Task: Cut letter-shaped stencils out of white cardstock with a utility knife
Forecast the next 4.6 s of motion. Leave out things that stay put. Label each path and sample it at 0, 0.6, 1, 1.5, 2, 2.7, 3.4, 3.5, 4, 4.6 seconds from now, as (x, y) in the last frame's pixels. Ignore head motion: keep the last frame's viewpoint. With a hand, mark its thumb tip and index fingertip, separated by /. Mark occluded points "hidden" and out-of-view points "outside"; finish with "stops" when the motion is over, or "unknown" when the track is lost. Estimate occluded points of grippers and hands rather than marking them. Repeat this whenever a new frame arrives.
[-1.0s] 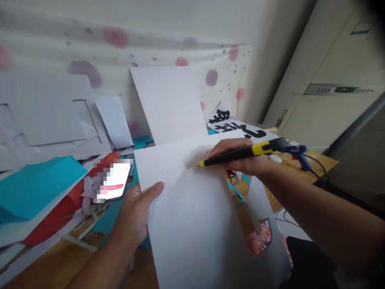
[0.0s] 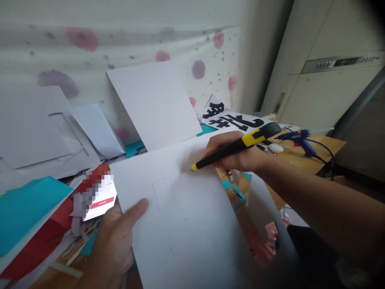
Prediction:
yellow and black utility knife: (236, 147) (243, 146) (245, 146) (264, 129) (246, 180) (242, 194) (251, 199) (253, 197) (260, 208) (290, 219)
left hand: (153, 199)/(143, 185) (154, 200)/(146, 188) (155, 202)/(147, 189) (146, 196)/(144, 187) (142, 197)/(142, 185) (142, 198)/(141, 185) (143, 197)/(143, 187) (144, 197)/(143, 187) (145, 198)/(142, 184) (136, 200)/(137, 188)
right hand: (209, 166)/(207, 161) (216, 165)/(216, 162) (217, 164)/(217, 162) (234, 150)/(226, 141) (212, 166)/(214, 163) (208, 173)/(210, 169) (213, 178)/(212, 177) (213, 178)/(212, 178) (219, 190)/(218, 191) (229, 194)/(229, 193)

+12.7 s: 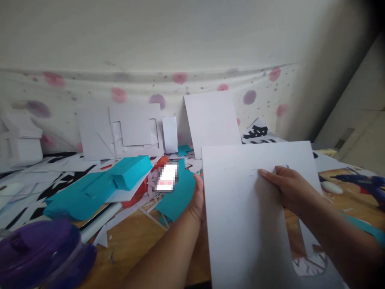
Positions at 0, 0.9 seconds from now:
white cardstock sheet with a letter cutout: (263, 221) (253, 219)
left hand: (205, 173)/(226, 172) (209, 178)/(209, 174)

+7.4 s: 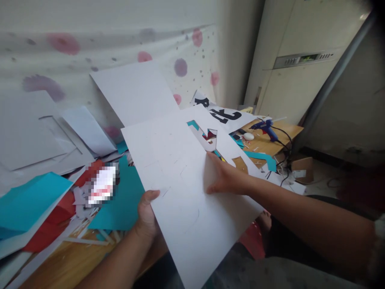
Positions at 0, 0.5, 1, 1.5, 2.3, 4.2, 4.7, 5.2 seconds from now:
white cardstock sheet with a letter cutout: (190, 180) (189, 173) (190, 172) (188, 169) (192, 170) hidden (207, 161) (229, 142)
left hand: (157, 194)/(168, 186) (163, 220)/(177, 218) (169, 224)/(181, 212) (158, 223)/(176, 211) (158, 218)/(179, 206) unknown

